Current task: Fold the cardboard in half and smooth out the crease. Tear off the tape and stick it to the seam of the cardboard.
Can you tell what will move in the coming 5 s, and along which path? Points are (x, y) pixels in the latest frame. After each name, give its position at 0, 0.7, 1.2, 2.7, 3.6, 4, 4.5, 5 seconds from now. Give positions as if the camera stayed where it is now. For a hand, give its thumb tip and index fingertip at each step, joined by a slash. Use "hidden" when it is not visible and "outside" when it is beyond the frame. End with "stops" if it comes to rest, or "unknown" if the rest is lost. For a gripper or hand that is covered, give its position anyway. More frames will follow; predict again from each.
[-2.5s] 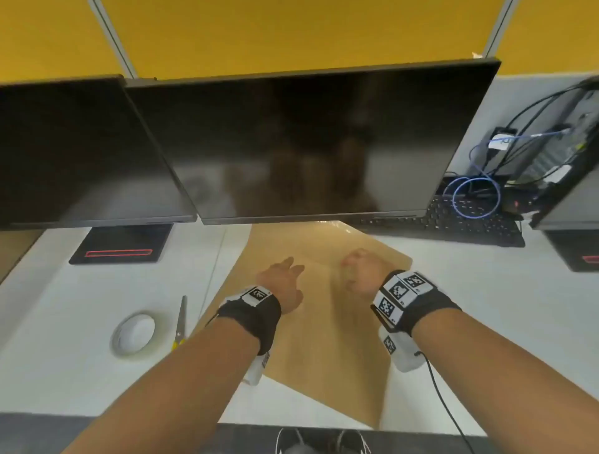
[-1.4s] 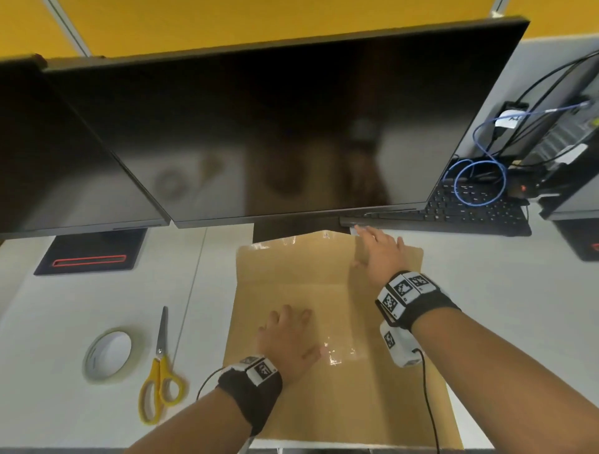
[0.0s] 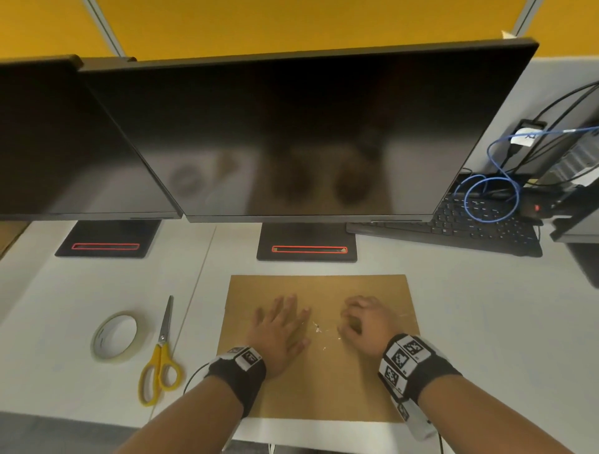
brown cardboard envelope: (320, 344) (319, 337) (308, 335) (304, 338) stops
roll of clear tape: (119, 337) (119, 337) (119, 337) (164, 298) (289, 291) (328, 298) (338, 295) (343, 297)
left hand: (309, 338)/(309, 305) (285, 330)/(287, 299) (243, 346)/(235, 307) (179, 318)/(180, 272) (299, 310)/(306, 268) (339, 295)/(324, 303) (360, 291)/(336, 298) (357, 292)/(339, 298)
right hand: (341, 325)/(339, 313) (307, 324)/(300, 314) (241, 350)/(243, 309) (240, 332)/(244, 298) (309, 292)/(306, 292) (351, 291)/(352, 297) (374, 292)/(373, 297) (389, 292)/(391, 298)

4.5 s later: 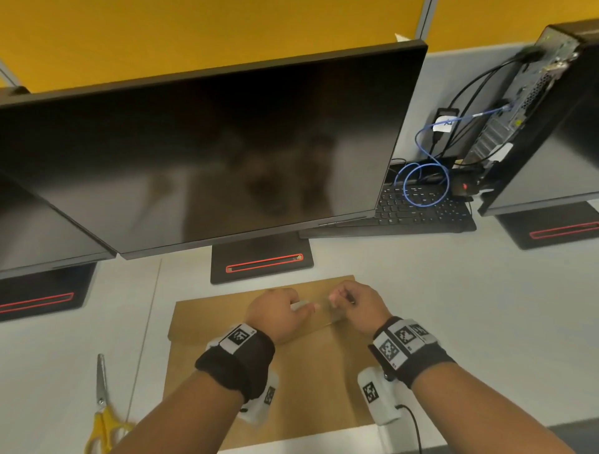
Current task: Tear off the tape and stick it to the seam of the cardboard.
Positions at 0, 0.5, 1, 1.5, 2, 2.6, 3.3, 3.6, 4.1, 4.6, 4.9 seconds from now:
roll of clear tape: (296, 308) (301, 308) (296, 321) (278, 336) (279, 336) (278, 340) (261, 343) (254, 345) (242, 347) (240, 350) (236, 350)
left hand: (317, 298)/(295, 310) (314, 301)/(297, 310) (298, 311)/(288, 331) (294, 316)/(269, 334) (290, 324)/(272, 341) (287, 326)/(278, 317) (277, 329)/(274, 330) (275, 334)/(268, 337) (273, 333)/(269, 340) (272, 336)/(273, 340) (282, 331)/(275, 333)
right hand: (332, 296)/(331, 302) (346, 293)/(348, 299) (363, 300)/(361, 303) (361, 302)/(359, 306) (362, 306)/(362, 309) (365, 306)/(359, 311) (357, 304)/(356, 308) (355, 307)/(355, 313) (358, 307)/(354, 315) (350, 324)/(343, 324) (321, 349)/(308, 344)

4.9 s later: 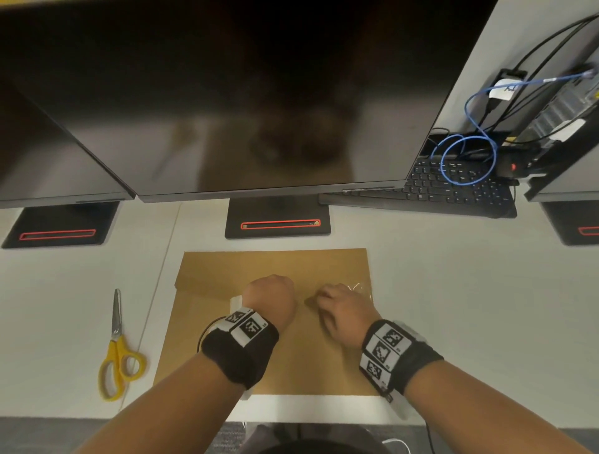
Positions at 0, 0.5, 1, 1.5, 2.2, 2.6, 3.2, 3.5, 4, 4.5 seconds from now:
roll of clear tape: (243, 303) (255, 304) (253, 301) (237, 301) (235, 304) (232, 307) (240, 305) (234, 305) (226, 304) (226, 306)
left hand: (291, 293)/(283, 293) (262, 301)/(246, 312) (270, 296)/(253, 302) (254, 298)/(233, 305) (253, 292)/(235, 303) (251, 294)/(232, 308) (257, 296)/(233, 309) (251, 308)/(228, 317) (244, 331)/(232, 338) (267, 346)/(270, 308)
right hand: (327, 316)/(315, 309) (318, 314)/(299, 300) (317, 312)/(298, 298) (320, 315)/(297, 298) (302, 321)/(280, 298) (309, 330)/(272, 303) (299, 325)/(261, 303) (298, 325)/(262, 301) (301, 324)/(262, 301) (298, 327)/(272, 304)

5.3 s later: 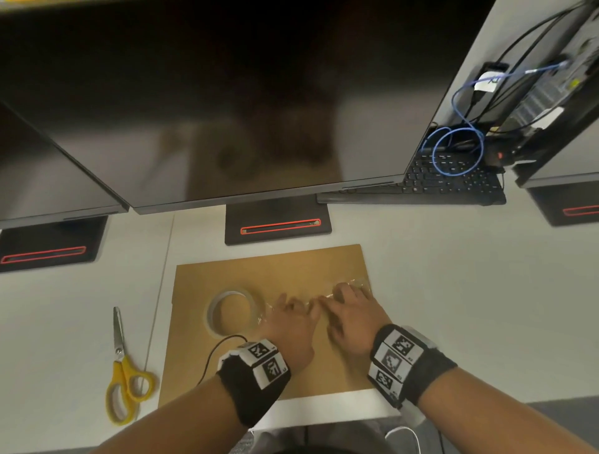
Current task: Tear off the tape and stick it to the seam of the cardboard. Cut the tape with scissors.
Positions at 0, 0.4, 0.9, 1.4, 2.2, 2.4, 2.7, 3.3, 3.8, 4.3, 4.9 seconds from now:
yellow-handled scissors: (124, 366) (124, 366) (124, 366) (124, 366) (124, 366) (124, 366) (124, 366) (122, 368) (127, 362) (188, 318) (262, 303)
left hand: (307, 339)/(313, 297) (315, 338)/(323, 289) (317, 338)/(324, 289) (317, 339)/(316, 293) (237, 375)/(233, 316) (228, 352)/(220, 300) (215, 344)/(202, 304) (127, 339)/(107, 337) (125, 334)/(118, 335) (187, 287)/(179, 282) (261, 276)/(246, 273)
right hand: (329, 325)/(318, 293) (344, 324)/(325, 293) (354, 323)/(333, 297) (353, 320)/(334, 294) (305, 315)/(287, 304) (269, 318)/(253, 299) (245, 342)/(239, 331) (237, 345)/(238, 340) (226, 336)/(238, 318) (230, 333)/(236, 312) (272, 339)/(264, 307)

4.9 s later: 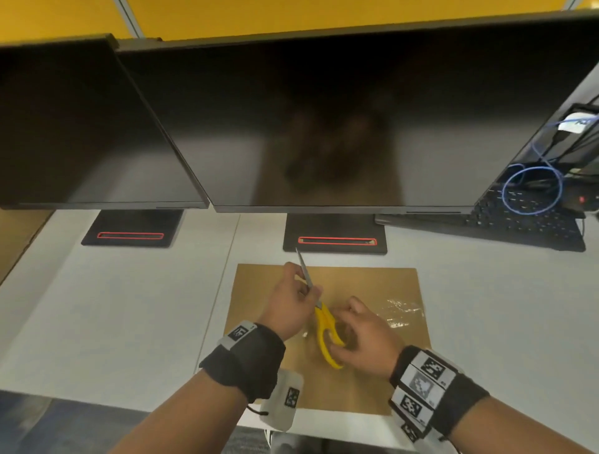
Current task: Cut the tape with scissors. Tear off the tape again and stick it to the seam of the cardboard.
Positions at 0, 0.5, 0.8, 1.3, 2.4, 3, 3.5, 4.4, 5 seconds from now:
roll of clear tape: (284, 313) (287, 313) (288, 315) (300, 324) (300, 319) (298, 312) (285, 304) (265, 300) (273, 302)
yellow-handled scissors: (320, 310) (366, 318) (363, 329) (365, 331) (363, 340) (368, 330) (364, 304) (376, 291) (376, 291)
left hand: (321, 284)/(308, 279) (296, 346)/(290, 320) (295, 336)/(298, 306) (315, 332)/(316, 304) (315, 327)/(316, 308) (312, 320)/(313, 303) (298, 313)/(300, 293) (282, 316)/(286, 288) (283, 324)/(287, 297)
right hand: (325, 347)/(319, 314) (373, 338)/(368, 322) (366, 344)/(365, 320) (373, 345)/(364, 319) (385, 349)/(362, 327) (385, 345)/(367, 321) (386, 312)/(366, 293) (341, 351)/(326, 343) (298, 295)/(297, 289)

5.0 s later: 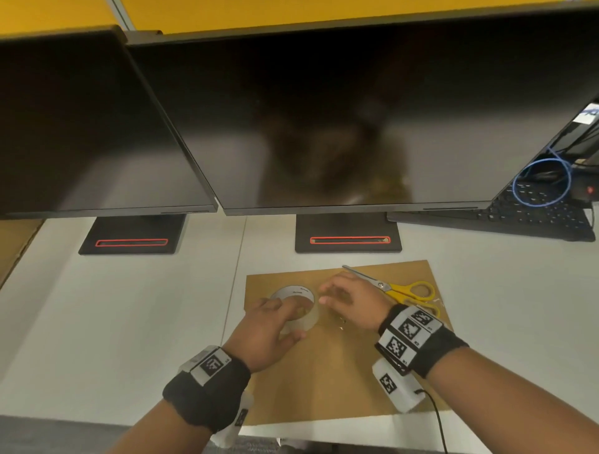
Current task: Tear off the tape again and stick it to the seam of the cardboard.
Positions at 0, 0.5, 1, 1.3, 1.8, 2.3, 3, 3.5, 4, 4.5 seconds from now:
roll of clear tape: (294, 308) (300, 300) (296, 311) (292, 307) (278, 309) (273, 314) (256, 306) (245, 301) (248, 301) (263, 303)
left hand: (305, 330)/(307, 301) (309, 324)/(313, 298) (315, 315)/(296, 315) (302, 301)/(283, 311) (296, 308)/(276, 308) (286, 303)/(255, 315) (280, 302)/(262, 309) (276, 310)/(274, 318) (277, 313)/(276, 315) (281, 299)/(264, 299)
right hand: (319, 299)/(317, 292) (328, 299)/(331, 303) (336, 315)/(337, 322) (347, 316)/(344, 323) (343, 324)/(344, 330) (348, 324)/(351, 327) (349, 327)/(354, 328) (348, 329)/(355, 329) (334, 343)/(308, 321) (329, 345)/(299, 321)

